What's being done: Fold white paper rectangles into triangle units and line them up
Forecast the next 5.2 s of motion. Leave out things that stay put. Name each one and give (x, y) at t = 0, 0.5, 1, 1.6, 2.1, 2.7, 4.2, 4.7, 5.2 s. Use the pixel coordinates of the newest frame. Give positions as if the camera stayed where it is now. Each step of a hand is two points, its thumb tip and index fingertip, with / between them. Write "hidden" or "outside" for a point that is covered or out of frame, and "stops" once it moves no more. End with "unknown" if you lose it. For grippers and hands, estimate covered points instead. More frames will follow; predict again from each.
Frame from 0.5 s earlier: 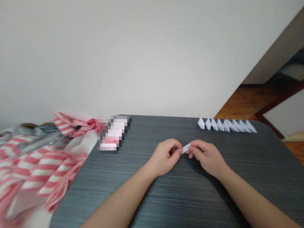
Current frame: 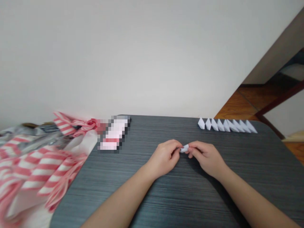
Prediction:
folded white paper triangle unit: (185, 149) (185, 150) (181, 145) (180, 144) (180, 144) (179, 144) (179, 145) stops
right hand: (189, 149)/(186, 152) (189, 149)/(185, 152) (189, 152)/(185, 151) (190, 151)/(184, 148) (189, 151)/(184, 148) (190, 151)/(184, 148) (188, 153)/(181, 150) stops

